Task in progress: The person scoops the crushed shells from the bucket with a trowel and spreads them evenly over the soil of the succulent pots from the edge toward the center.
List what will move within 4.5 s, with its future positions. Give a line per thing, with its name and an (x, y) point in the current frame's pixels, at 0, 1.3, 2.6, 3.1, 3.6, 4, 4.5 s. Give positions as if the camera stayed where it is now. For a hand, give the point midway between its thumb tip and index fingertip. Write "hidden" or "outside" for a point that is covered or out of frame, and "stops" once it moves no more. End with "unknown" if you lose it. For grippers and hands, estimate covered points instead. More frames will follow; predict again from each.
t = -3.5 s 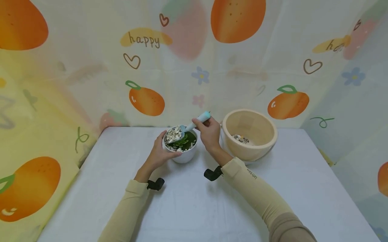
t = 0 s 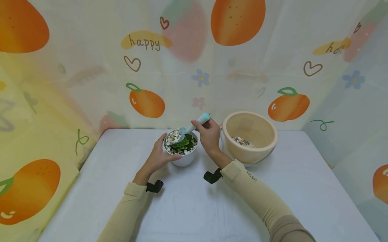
right hand: (191, 121) (189, 122) (191, 121) (194, 120) (196, 119) stops

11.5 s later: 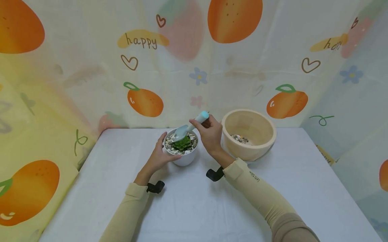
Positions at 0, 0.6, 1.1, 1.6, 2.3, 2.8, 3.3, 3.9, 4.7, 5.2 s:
light blue trowel: (190, 127) (188, 128) (187, 128) (187, 127) (194, 122) (215, 117) (228, 115) (244, 113) (258, 112) (262, 114)
left hand: (170, 143) (170, 143) (170, 143) (170, 143) (170, 142) (169, 143) (169, 139) (177, 130) (201, 126) (212, 129)
right hand: (189, 120) (188, 122) (185, 122) (185, 120) (196, 114) (221, 108) (236, 104) (254, 102) (268, 100) (268, 102)

